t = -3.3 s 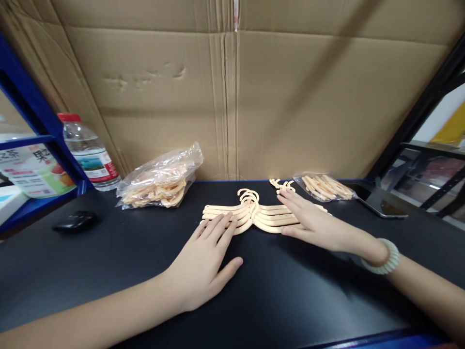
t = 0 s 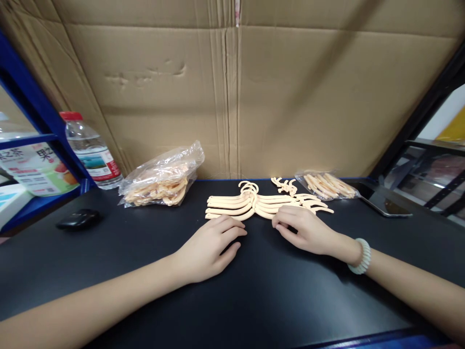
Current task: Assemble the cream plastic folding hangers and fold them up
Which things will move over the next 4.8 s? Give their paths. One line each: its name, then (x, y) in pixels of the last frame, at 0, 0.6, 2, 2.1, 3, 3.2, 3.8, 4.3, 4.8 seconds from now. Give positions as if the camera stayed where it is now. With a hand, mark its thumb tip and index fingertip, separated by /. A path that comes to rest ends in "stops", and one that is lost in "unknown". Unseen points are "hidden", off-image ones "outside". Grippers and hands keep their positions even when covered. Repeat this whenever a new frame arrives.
cream plastic hanger: (255, 209) (255, 209) (255, 209) (255, 209) (255, 209) (255, 209) (254, 211) (269, 199) (288, 193)
curved cream hanger end piece: (292, 184) (292, 184) (293, 186) (294, 184) (247, 219) (232, 229) (194, 204) (199, 202) (203, 202)
left hand: (238, 244)/(249, 238) (237, 244)/(248, 238) (236, 245)/(248, 241) (236, 245)/(248, 241) (248, 237)/(247, 215) (249, 234)/(246, 231) (214, 207)/(212, 214) (222, 211)/(218, 217) (222, 211)/(219, 212)
right hand: (281, 225)/(276, 231) (302, 186)/(299, 188) (301, 182)/(299, 184) (303, 181)/(301, 182) (267, 229)/(264, 233) (259, 239)/(259, 241) (272, 220)/(274, 221) (279, 212)/(275, 206) (288, 202)/(291, 209)

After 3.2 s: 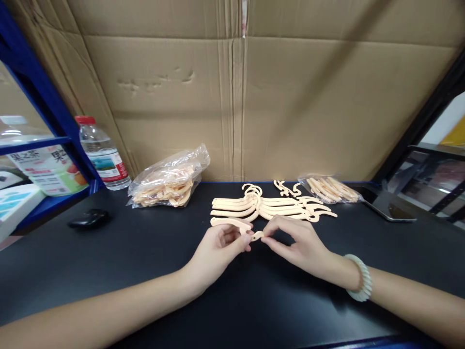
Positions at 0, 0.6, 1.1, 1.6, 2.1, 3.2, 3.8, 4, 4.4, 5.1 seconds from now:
cream plastic hanger: (259, 212) (258, 213) (273, 201) (292, 196) (290, 201) (287, 206) (285, 210) (283, 209) (281, 200) (271, 202)
curved cream hanger end piece: (240, 229) (204, 205) (209, 203) (213, 203) (214, 204) (211, 205) (211, 204) (208, 203) (200, 206) (201, 231)
left hand: (256, 234)/(253, 232) (222, 208)/(220, 215) (229, 213)/(226, 218) (230, 212)/(227, 214) (230, 217)/(224, 218) (229, 217)/(220, 217) (228, 218)/(217, 218) (228, 216)/(216, 217) (227, 215)/(214, 216) (252, 283)/(268, 272)
right hand: (265, 240)/(266, 241) (277, 222)/(278, 223) (284, 214)/(280, 209) (292, 205)/(296, 211) (291, 209)/(291, 215) (290, 213)/(285, 215) (289, 216)/(281, 218) (288, 217)/(280, 218) (288, 215)/(281, 207) (284, 216)/(276, 211)

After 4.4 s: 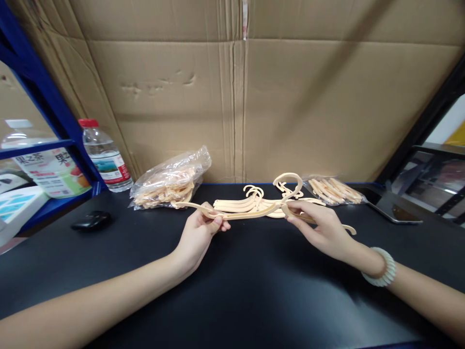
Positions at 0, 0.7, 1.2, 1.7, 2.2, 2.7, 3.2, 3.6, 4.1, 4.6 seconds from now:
cream plastic hanger: (284, 203) (275, 205) (268, 224) (263, 217) (261, 216) (263, 220) stops
curved cream hanger end piece: (202, 208) (204, 234) (199, 230) (197, 228) (197, 223) (196, 226) stops
left hand: (230, 218)/(216, 219) (255, 288)/(272, 278) (253, 280)/(263, 252) (252, 267)/(256, 243) (249, 259)/(255, 241) (247, 256)/(255, 246) (248, 257)/(257, 250) stops
right hand: (291, 217)/(284, 210) (287, 218)/(279, 214) (284, 233)/(273, 232) (280, 231)/(267, 217) (279, 225)/(268, 220) (283, 227)/(276, 228) (284, 229)/(276, 227) (283, 228)/(275, 226) (305, 198)/(296, 197) (300, 201)/(294, 204)

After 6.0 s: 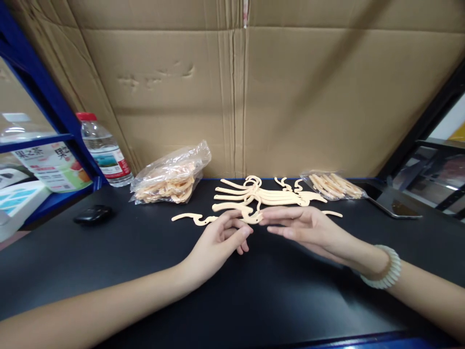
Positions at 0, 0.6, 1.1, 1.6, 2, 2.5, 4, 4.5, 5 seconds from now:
cream plastic hanger: (255, 197) (256, 197) (255, 197) (259, 189) (275, 176) (283, 187) (281, 192) (274, 175) (260, 194)
curved cream hanger end piece: (241, 210) (229, 213) (229, 214) (228, 215) (216, 211) (204, 197) (203, 199) (198, 205) (192, 231)
left hand: (251, 227)/(250, 218) (247, 218)/(241, 229) (252, 227)/(242, 228) (251, 228)/(242, 228) (242, 221)/(238, 225) (224, 203)/(217, 208) (225, 220)/(213, 213) (228, 208)/(218, 210) (253, 292)/(274, 267)
right hand: (281, 234)/(264, 216) (289, 204)/(283, 203) (284, 205)/(282, 203) (288, 197)/(288, 198) (300, 188)/(294, 185) (299, 195)/(296, 195) (301, 198)/(298, 198) (303, 193)/(295, 192) (290, 205)/(287, 208)

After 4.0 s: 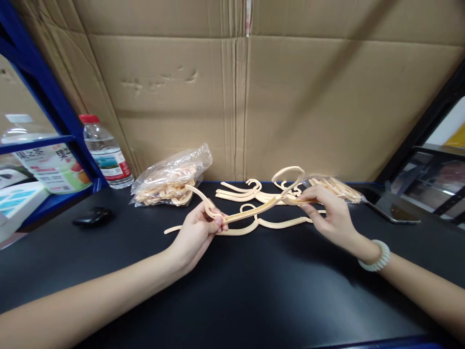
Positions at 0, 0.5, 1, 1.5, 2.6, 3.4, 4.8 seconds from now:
cream plastic hanger: (283, 197) (276, 179) (262, 198) (258, 213) (259, 218) (264, 216) (264, 215)
curved cream hanger end piece: (175, 229) (175, 229) (175, 229) (175, 229) (190, 237) (199, 224) (200, 222)
curved cream hanger end piece: (206, 203) (201, 209) (195, 235) (189, 232) (189, 230) (202, 219) (203, 217)
left hand: (228, 224)/(216, 217) (231, 212)/(221, 214) (256, 297)/(276, 272) (254, 290)/(266, 258) (255, 289)/(263, 257) (255, 286)/(264, 251) (255, 285)/(265, 248)
right hand: (303, 203)/(299, 203) (305, 198)/(297, 196) (292, 209)/(289, 212) (288, 223)/(287, 228) (287, 232)/(279, 225) (288, 228)/(283, 229) (288, 224)/(285, 226)

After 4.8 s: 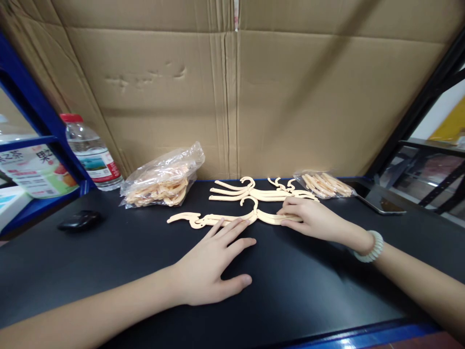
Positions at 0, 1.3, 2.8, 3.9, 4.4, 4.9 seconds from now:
cream plastic hanger: (251, 193) (251, 193) (251, 193) (250, 194) (249, 190) (270, 177)
curved cream hanger end piece: (275, 183) (275, 183) (293, 181) (231, 219) (222, 221) (194, 205)
left hand: (247, 281)/(257, 244) (246, 273)/(260, 256) (245, 273)/(258, 256) (241, 220)/(239, 232) (245, 231)/(240, 234) (223, 210)/(217, 211)
right hand: (281, 220)/(278, 221) (298, 190)/(289, 189) (298, 183)/(295, 183) (281, 202)/(277, 196) (281, 198)/(282, 200) (294, 195)/(291, 193)

